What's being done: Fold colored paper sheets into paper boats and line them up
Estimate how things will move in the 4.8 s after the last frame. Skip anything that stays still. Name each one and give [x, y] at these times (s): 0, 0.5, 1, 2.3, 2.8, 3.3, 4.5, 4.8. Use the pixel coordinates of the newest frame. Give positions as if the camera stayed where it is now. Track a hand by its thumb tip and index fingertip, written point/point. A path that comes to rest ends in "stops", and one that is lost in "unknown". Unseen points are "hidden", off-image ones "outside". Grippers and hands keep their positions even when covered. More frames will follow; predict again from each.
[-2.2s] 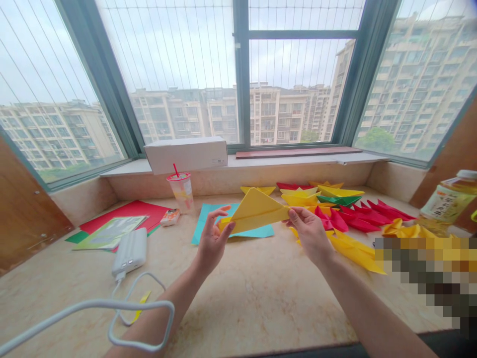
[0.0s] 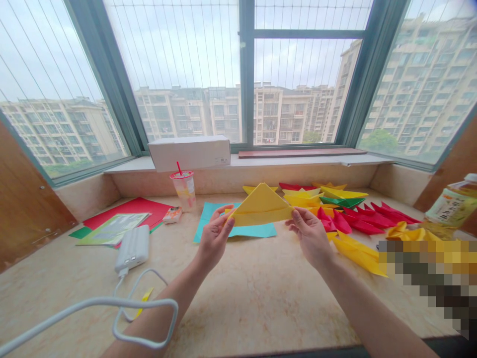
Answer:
yellow folded paper boat: [261, 207] [262, 203] [259, 204] [254, 204] [259, 208] [260, 213] [255, 221] [254, 222]
left hand: [234, 219]/[241, 213] [230, 219]/[234, 206] [232, 217]/[237, 216] [229, 213]/[222, 203] [237, 224]/[235, 213] [236, 222]/[236, 209] [252, 231]/[250, 221] [254, 234]/[251, 226]
right hand: [294, 212]/[291, 211] [296, 210]/[293, 209] [296, 209]/[292, 209] [287, 211]/[283, 211] [290, 209]/[288, 208] [285, 218]/[284, 205] [271, 226]/[270, 213] [270, 227]/[267, 232]

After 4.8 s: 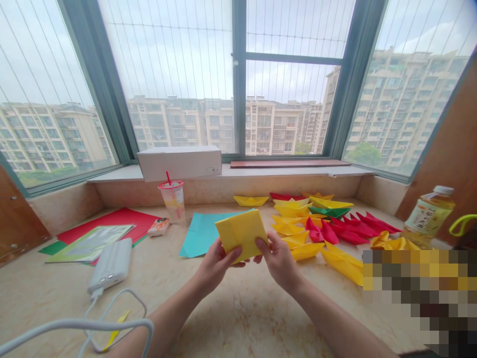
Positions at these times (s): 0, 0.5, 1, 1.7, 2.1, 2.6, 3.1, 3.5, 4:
yellow folded paper boat: [242, 235] [253, 251] [240, 232] [244, 238] [248, 246] [248, 258] [240, 253] [244, 253] [247, 257]
left hand: [241, 247]/[239, 239] [248, 259]/[248, 253] [238, 241]/[237, 233] [233, 240]/[230, 221] [237, 244]/[237, 249] [241, 247]/[239, 235] [233, 236]/[228, 226] [237, 238]/[241, 228] [255, 267]/[260, 254]
right hand: [257, 240]/[255, 245] [271, 231]/[262, 244] [253, 255]/[253, 228] [263, 241]/[254, 240] [267, 235]/[262, 240] [261, 240]/[254, 237] [253, 249]/[244, 248] [257, 243]/[246, 239] [251, 250]/[247, 251]

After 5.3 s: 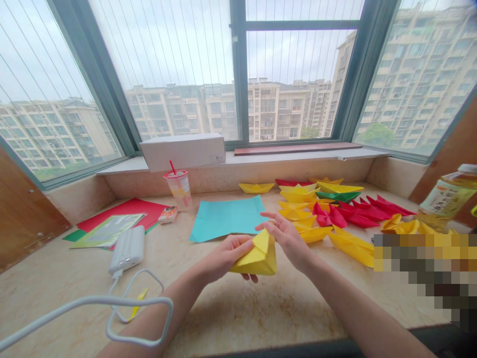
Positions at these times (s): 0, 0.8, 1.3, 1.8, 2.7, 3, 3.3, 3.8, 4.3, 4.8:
yellow folded paper boat: [257, 256] [257, 242] [257, 227] [261, 248] [255, 239] [256, 239] [254, 248] [247, 241] [254, 248] [256, 233]
left hand: [256, 243]/[263, 251] [260, 257]/[263, 229] [251, 241]/[255, 220] [247, 237]/[257, 221] [255, 243]/[251, 237] [256, 243]/[253, 226] [253, 234]/[255, 234] [244, 227]/[247, 223] [258, 242]/[254, 244] [242, 229]/[238, 230]

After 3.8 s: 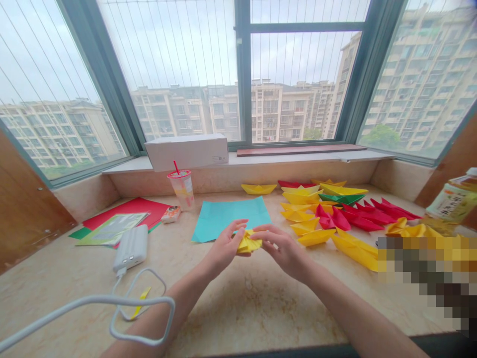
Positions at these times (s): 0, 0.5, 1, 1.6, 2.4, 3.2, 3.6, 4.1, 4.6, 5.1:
yellow folded paper boat: [249, 242] [257, 249] [259, 234] [267, 228] [267, 248] [264, 240] [259, 247] [257, 249] [255, 241] [265, 233]
left hand: [247, 227]/[249, 224] [260, 243]/[256, 244] [245, 229]/[241, 230] [248, 236]/[250, 231] [266, 254]/[267, 234] [262, 244]/[265, 247] [263, 242]/[261, 253] [261, 240]/[256, 254] [251, 231]/[244, 247] [255, 234]/[246, 251]
right hand: [261, 243]/[250, 241] [261, 239]/[260, 240] [280, 217]/[278, 216] [298, 209]/[296, 211] [284, 226]/[282, 224] [275, 223]/[269, 225] [268, 227]/[269, 239] [259, 240]/[268, 262] [249, 251]/[261, 277] [251, 248]/[258, 276]

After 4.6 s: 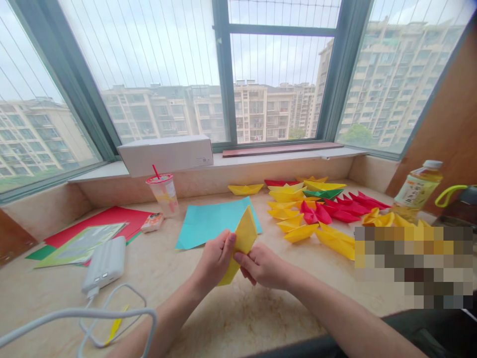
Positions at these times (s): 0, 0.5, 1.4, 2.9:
yellow folded paper boat: [241, 244] [251, 235] [252, 227] [243, 238]
left hand: [236, 234]/[230, 251] [240, 237]/[232, 255] [234, 234]/[227, 251] [232, 243]/[237, 241]
right hand: [235, 255]/[248, 281] [237, 252]/[245, 279] [235, 251]/[241, 262] [259, 222]/[256, 221]

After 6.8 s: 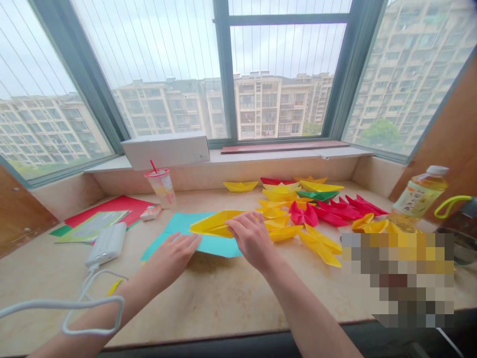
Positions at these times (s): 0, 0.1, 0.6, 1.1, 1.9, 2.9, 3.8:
yellow folded paper boat: [218, 225] [219, 223] [225, 222] [227, 198] [227, 196] [231, 195] [231, 195]
turquoise paper sheet: [195, 236] [197, 247] [200, 249] [203, 250] [203, 250] [205, 247] [199, 250]
left hand: [186, 258]/[201, 249] [192, 268]/[201, 256] [211, 236]/[212, 236] [206, 238]/[205, 240] [205, 235]/[204, 236] [206, 233]/[208, 226] [207, 236]/[208, 227]
right hand: [230, 228]/[225, 228] [232, 226]/[226, 225] [239, 222]/[234, 218] [238, 193]/[240, 194] [235, 195]/[237, 190] [238, 232]/[235, 223] [233, 237]/[225, 229]

